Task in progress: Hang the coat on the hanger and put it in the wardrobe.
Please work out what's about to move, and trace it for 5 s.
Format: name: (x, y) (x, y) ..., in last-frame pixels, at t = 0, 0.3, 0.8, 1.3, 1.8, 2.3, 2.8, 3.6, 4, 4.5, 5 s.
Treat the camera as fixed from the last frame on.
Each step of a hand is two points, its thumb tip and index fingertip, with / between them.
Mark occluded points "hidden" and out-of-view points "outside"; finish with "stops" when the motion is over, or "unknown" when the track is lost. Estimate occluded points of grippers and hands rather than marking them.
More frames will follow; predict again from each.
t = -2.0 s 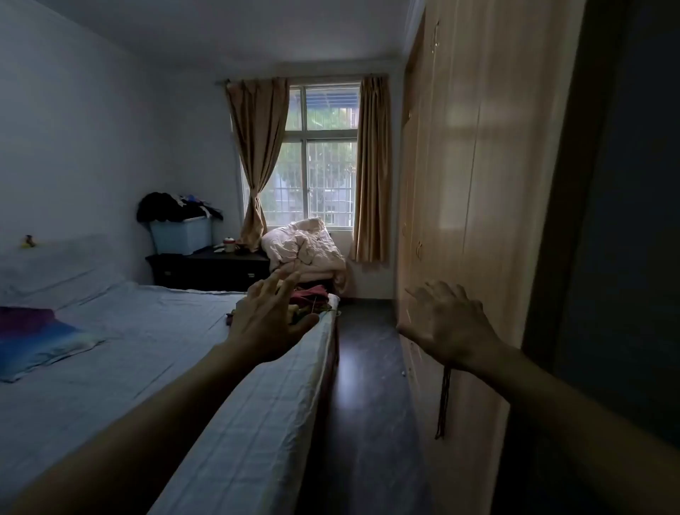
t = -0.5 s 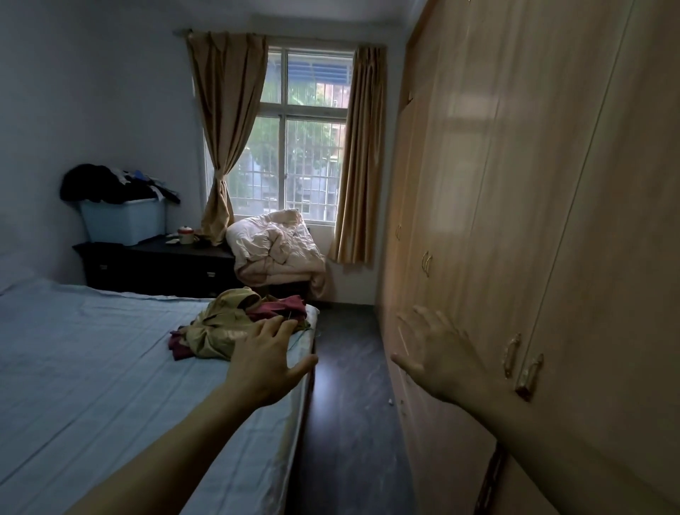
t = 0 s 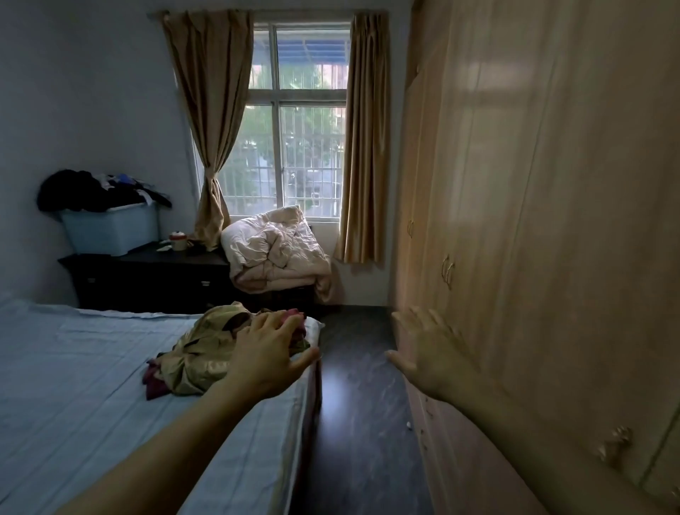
left hand: (321, 347)/(304, 312) (327, 316)/(311, 289) (307, 273)/(295, 259) (326, 258)/(317, 247) (333, 235)/(323, 234) (323, 226)/(314, 226) (308, 228)/(295, 229) (262, 247)/(251, 252) (247, 251)/(238, 259) (241, 254)/(234, 259) (219, 284)/(211, 291)
right hand: (384, 349)/(395, 306) (379, 313)/(388, 284) (346, 276)/(355, 262) (354, 254)/(358, 243) (351, 237)/(352, 227) (338, 225)/(338, 218) (315, 227)/(310, 223) (264, 245)/(252, 242) (246, 244)/(234, 244) (233, 248)/(222, 249) (206, 270)/(194, 274)

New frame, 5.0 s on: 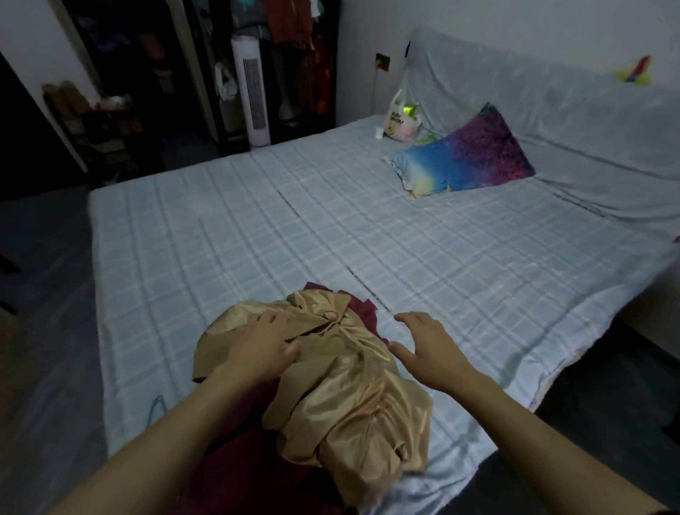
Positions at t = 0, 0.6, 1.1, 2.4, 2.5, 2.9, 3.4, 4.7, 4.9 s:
tan coat on pink hanger: (329, 388) (320, 374) (309, 389) (329, 275) (332, 256) (364, 237) hidden hidden hidden
left hand: (301, 338)/(289, 312) (294, 307)/(295, 300) (296, 326)/(304, 321) (262, 193)/(265, 187) (255, 168)/(257, 164) (191, 40)/(182, 32) unknown
right hand: (388, 339)/(395, 315) (350, 320)/(353, 316) (333, 349)/(338, 335) (361, 202)/(362, 188) (370, 181)/(370, 164) (417, 53)/(412, 26) unknown

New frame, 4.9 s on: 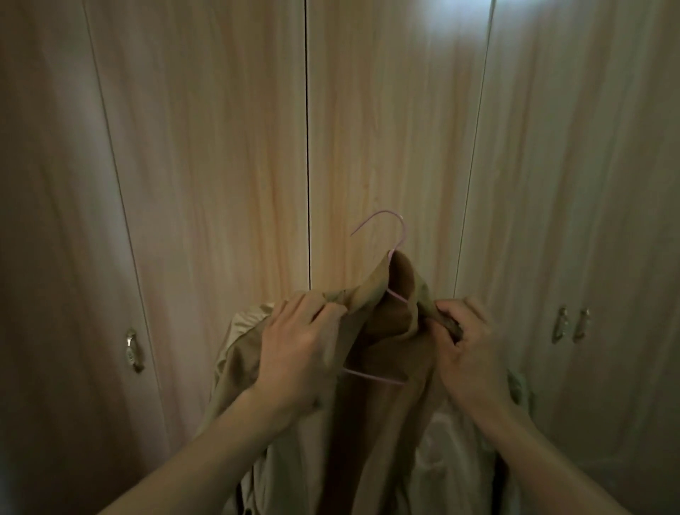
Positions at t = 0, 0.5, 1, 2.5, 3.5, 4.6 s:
tan coat on pink hanger: (372, 409) (366, 391) (354, 384) (345, 408) (342, 415) (325, 418)
left hand: (337, 321)/(338, 315) (249, 328)/(251, 307) (257, 309)/(251, 284) (317, 355)/(321, 355) (304, 323)/(314, 307) (275, 323)/(281, 312)
right hand: (428, 319)/(426, 310) (438, 297)/(435, 290) (435, 302)/(432, 295) (403, 335)/(402, 328) (417, 330)/(415, 326) (438, 341)/(434, 335)

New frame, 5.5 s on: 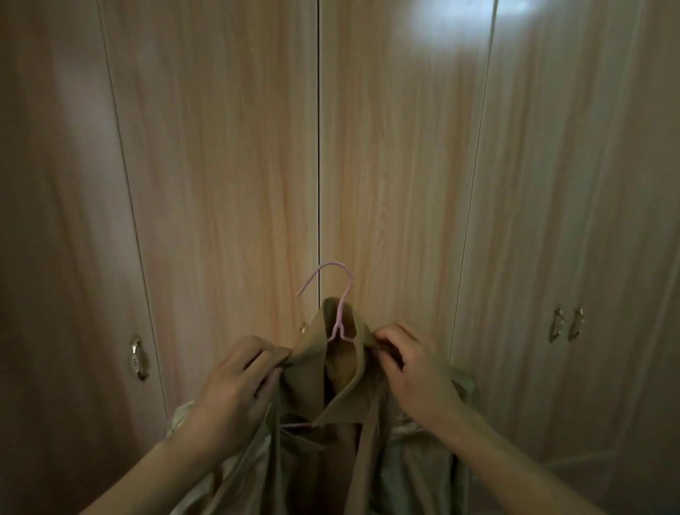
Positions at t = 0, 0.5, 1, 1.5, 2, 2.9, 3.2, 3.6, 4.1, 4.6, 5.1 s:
tan coat on pink hanger: (329, 430) (293, 475) (304, 426) (281, 398) (262, 422) (357, 477) (423, 479) (474, 464) (478, 451) (432, 428) (352, 412)
wooden wardrobe door: (398, 181) (398, 181) (398, 181) (391, 245) (416, 251) (456, 251) (502, 249) (539, 236) (549, 233) (533, 245) (533, 245)
left hand: (283, 368)/(288, 354) (267, 427)/(272, 407) (274, 401)/(279, 385) (255, 376)/(259, 363) (241, 392)/(247, 375) (344, 400)/(350, 387) (405, 398)/(411, 388) (449, 395)/(456, 388) (449, 374)/(458, 364) (403, 361)/(410, 349) (333, 352)/(336, 347)
right hand: (371, 349)/(366, 347) (332, 405)/(334, 398) (329, 343)/(332, 327) (323, 344)/(323, 336) (329, 359)/(327, 338) (437, 426)/(429, 400) (509, 442)/(498, 397) (555, 421)/(583, 363) (563, 399)/(590, 361) (485, 384)/(484, 375) (406, 360)/(407, 354)

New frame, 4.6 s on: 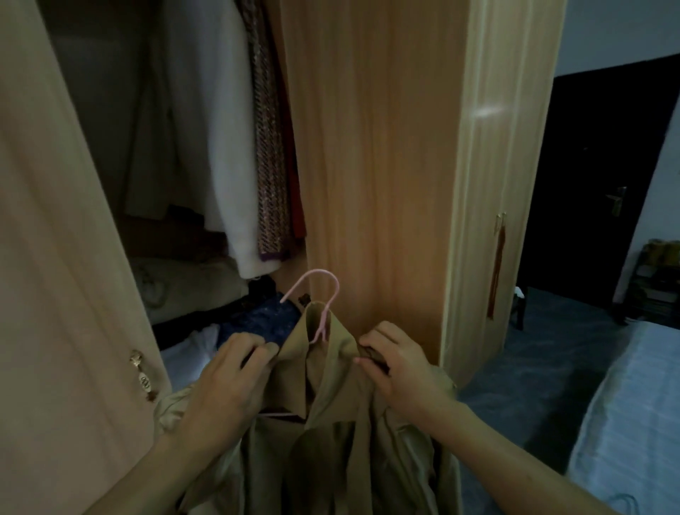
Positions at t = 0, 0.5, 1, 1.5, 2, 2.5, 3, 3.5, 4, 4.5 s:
tan coat on pink hanger: (313, 430) (211, 459) (221, 378) (215, 353) (226, 383) outside outside outside outside outside
wooden wardrobe door: (58, 287) (58, 287) (58, 287) outside outside outside hidden hidden hidden hidden
left hand: (267, 365)/(272, 348) (166, 392)/(170, 382) (151, 293)/(147, 275) (130, 282)/(136, 260) (136, 294)/(141, 273) outside/(11, 366) outside unknown
right hand: (357, 358)/(354, 348) (271, 362)/(269, 355) (261, 317)/(258, 309) (239, 304)/(237, 297) (260, 314)/(259, 306) (236, 379)/(236, 372) (113, 438)/(107, 431) outside outside outside

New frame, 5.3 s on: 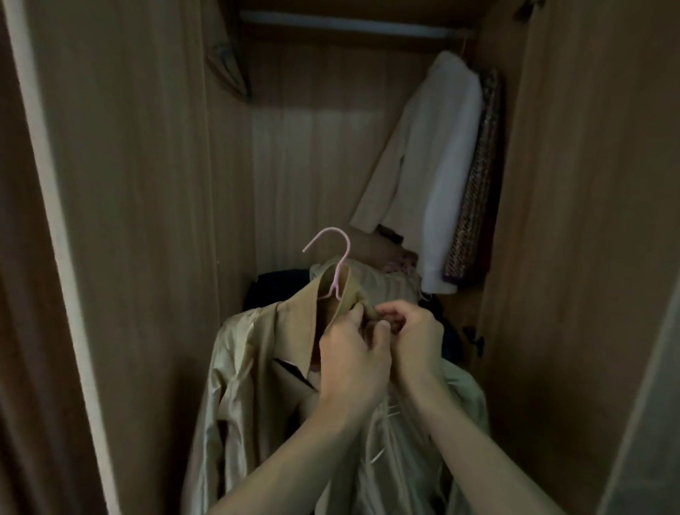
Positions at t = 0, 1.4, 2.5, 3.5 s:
tan coat on pink hanger: (324, 404) (269, 394) (322, 227) (265, 137)
left hand: (382, 318)/(386, 309) (211, 321)/(246, 295) (277, 184)/(274, 179) (260, 80)/(255, 74)
right hand: (385, 321)/(374, 313) (339, 314)/(339, 303) (353, 186)/(357, 181) (299, 98)/(302, 98)

